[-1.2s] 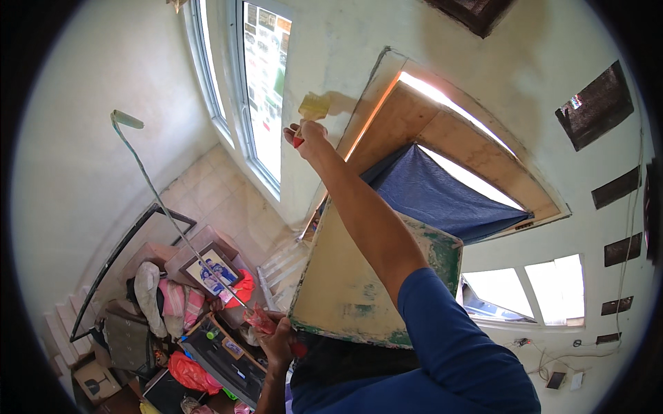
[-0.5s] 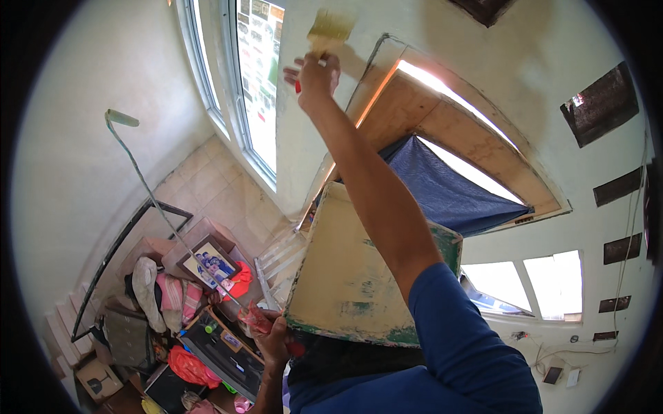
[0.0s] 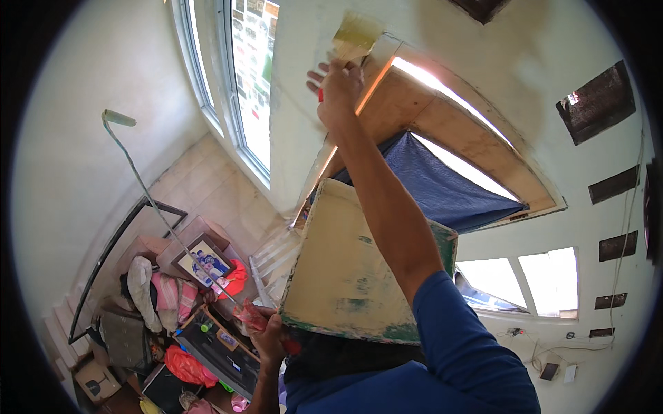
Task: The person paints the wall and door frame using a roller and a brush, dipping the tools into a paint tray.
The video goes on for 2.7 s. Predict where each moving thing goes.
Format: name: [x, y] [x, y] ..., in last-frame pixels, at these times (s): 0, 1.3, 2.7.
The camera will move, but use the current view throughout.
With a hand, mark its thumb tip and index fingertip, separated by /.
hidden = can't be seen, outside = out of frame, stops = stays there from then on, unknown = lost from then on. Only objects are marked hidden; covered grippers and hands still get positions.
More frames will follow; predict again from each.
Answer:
paint brush with yellow bristles: [347, 54] [432, 284] [464, 324]
long paint roller with red handle: [172, 230] [180, 249] [309, 181]
left hand: [275, 313]/[271, 314] [262, 308]/[264, 307] [360, 337]/[326, 311]
right hand: [335, 61]/[336, 62] [441, 301]/[446, 293] [415, 324]/[423, 292]

